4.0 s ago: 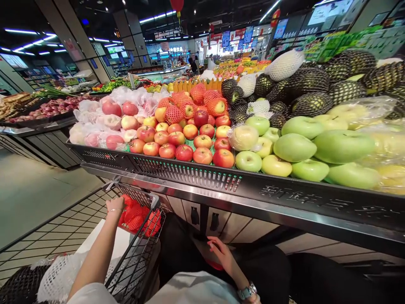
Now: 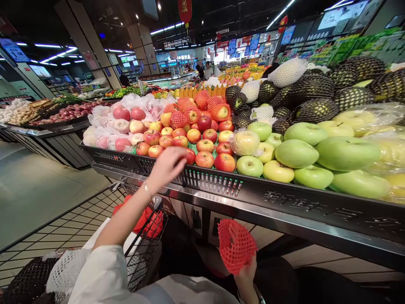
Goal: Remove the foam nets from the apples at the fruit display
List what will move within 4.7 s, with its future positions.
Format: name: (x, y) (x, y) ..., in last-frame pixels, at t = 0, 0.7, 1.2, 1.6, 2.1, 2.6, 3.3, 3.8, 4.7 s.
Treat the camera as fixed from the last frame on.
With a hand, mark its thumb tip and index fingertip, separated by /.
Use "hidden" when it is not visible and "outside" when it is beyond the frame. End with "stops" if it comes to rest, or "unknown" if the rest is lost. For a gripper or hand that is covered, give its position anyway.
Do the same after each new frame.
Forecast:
red foam net: (236, 245) (236, 237) (237, 230) (233, 228) (222, 217) (215, 205) (221, 220) (223, 219) (214, 215)
yellow-red apple: (180, 142) (177, 126) (226, 205) (222, 210) (220, 215) (215, 205) (223, 221) (226, 220) (214, 214)
left hand: (186, 161)/(189, 156) (181, 123)/(175, 124) (221, 196)/(229, 195) (221, 214)/(225, 201) (219, 213)/(223, 204) (210, 197)/(214, 195) (212, 206)/(223, 213) (214, 210)/(211, 199) (219, 234)/(216, 199)

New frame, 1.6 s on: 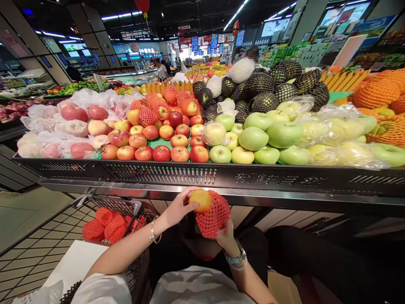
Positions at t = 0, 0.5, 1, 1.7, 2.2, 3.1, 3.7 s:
red foam net: (213, 215) (203, 207) (194, 198) (203, 211) (204, 209) (195, 208) (187, 206)
yellow-red apple: (201, 201) (201, 206) (195, 197) (204, 210) (207, 209) (195, 206) (187, 207)
left hand: (201, 204)/(203, 192) (199, 204)/(203, 195) (189, 191)/(194, 188) (192, 199)/(204, 203) (194, 202)/(191, 193) (202, 224)/(196, 192) (193, 218)/(184, 191)
right hand: (203, 227)/(212, 208) (197, 217)/(201, 198) (215, 207)/(213, 198) (193, 223)/(207, 197) (196, 217)/(211, 199) (209, 216)/(199, 196) (218, 211)/(209, 192)

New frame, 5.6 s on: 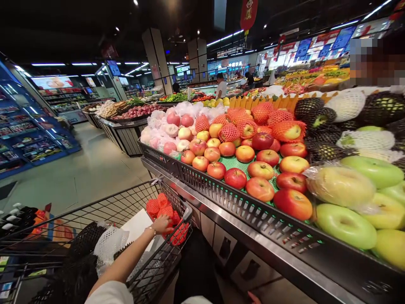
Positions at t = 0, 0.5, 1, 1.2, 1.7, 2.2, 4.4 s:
red foam net: hidden hidden (192, 203) (226, 250) (239, 276) (248, 273) (301, 287)
yellow-red apple: (260, 171) (260, 171) (260, 171) (260, 171) (260, 171) (260, 171) (289, 254)

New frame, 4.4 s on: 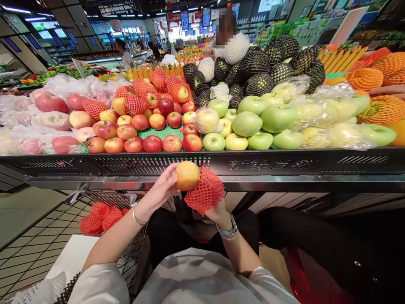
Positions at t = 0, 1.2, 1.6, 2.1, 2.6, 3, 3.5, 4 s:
red foam net: (205, 191) (178, 191) (179, 190) (182, 189) (177, 192) (183, 208) (165, 168) (171, 125)
yellow-red apple: (187, 176) (178, 187) (179, 188) (183, 187) (178, 190) (184, 207) (166, 167) (170, 125)
left hand: (180, 176)/(185, 167) (166, 179)/(179, 180) (167, 180)/(184, 184) (157, 175)/(171, 177) (183, 203)/(175, 179) (189, 223)/(184, 191) (174, 181)/(159, 154) (169, 136)/(163, 121)
right hand: (191, 196)/(196, 178) (175, 209)/(190, 172) (171, 207)/(186, 174) (172, 202)/(187, 175) (170, 213)/(184, 176) (197, 197)/(181, 191) (219, 191)/(210, 170) (201, 191)/(194, 189)

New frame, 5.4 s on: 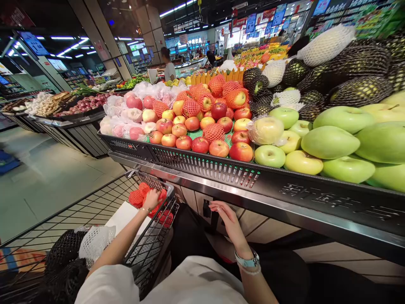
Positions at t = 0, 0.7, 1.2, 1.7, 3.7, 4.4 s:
red foam net: (158, 198) (216, 206) (210, 202) (216, 192) hidden (227, 194)
left hand: (163, 192)/(161, 191) (208, 198)/(219, 198) (210, 211)/(207, 199) (208, 212)/(220, 212) unknown
right hand: (217, 207)/(211, 204) (231, 215)/(221, 215) (220, 207)/(218, 201) (225, 206)/(232, 198) (192, 196)/(190, 199) (230, 195)/(229, 188)

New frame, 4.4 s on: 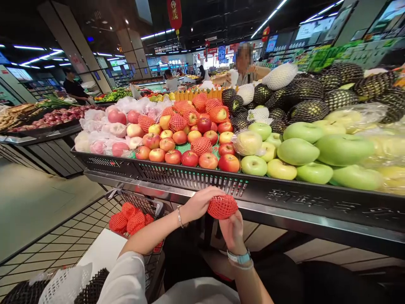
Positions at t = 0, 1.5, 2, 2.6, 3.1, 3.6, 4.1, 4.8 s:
red foam net: (222, 207) (214, 211) (216, 208) (207, 201) (203, 197) (212, 215) (200, 197) (212, 202)
red apple: (151, 141) (171, 169) (204, 190) (201, 197) (197, 195) (201, 214) (197, 196) (211, 202)
left hand: (215, 199)/(229, 197) (154, 166)/(168, 157) (196, 191)/(202, 185) (199, 200)/(200, 184) (190, 200)/(194, 181) (200, 237)/(199, 198) (193, 195)/(191, 180) (203, 198)/(209, 189)
right hand: (225, 208)/(223, 201) (210, 216)/(215, 196) (201, 216)/(213, 194) (205, 215)/(208, 195) (224, 207)/(217, 197) (224, 208)/(216, 202) (203, 219)/(198, 218) (217, 208)/(215, 198)

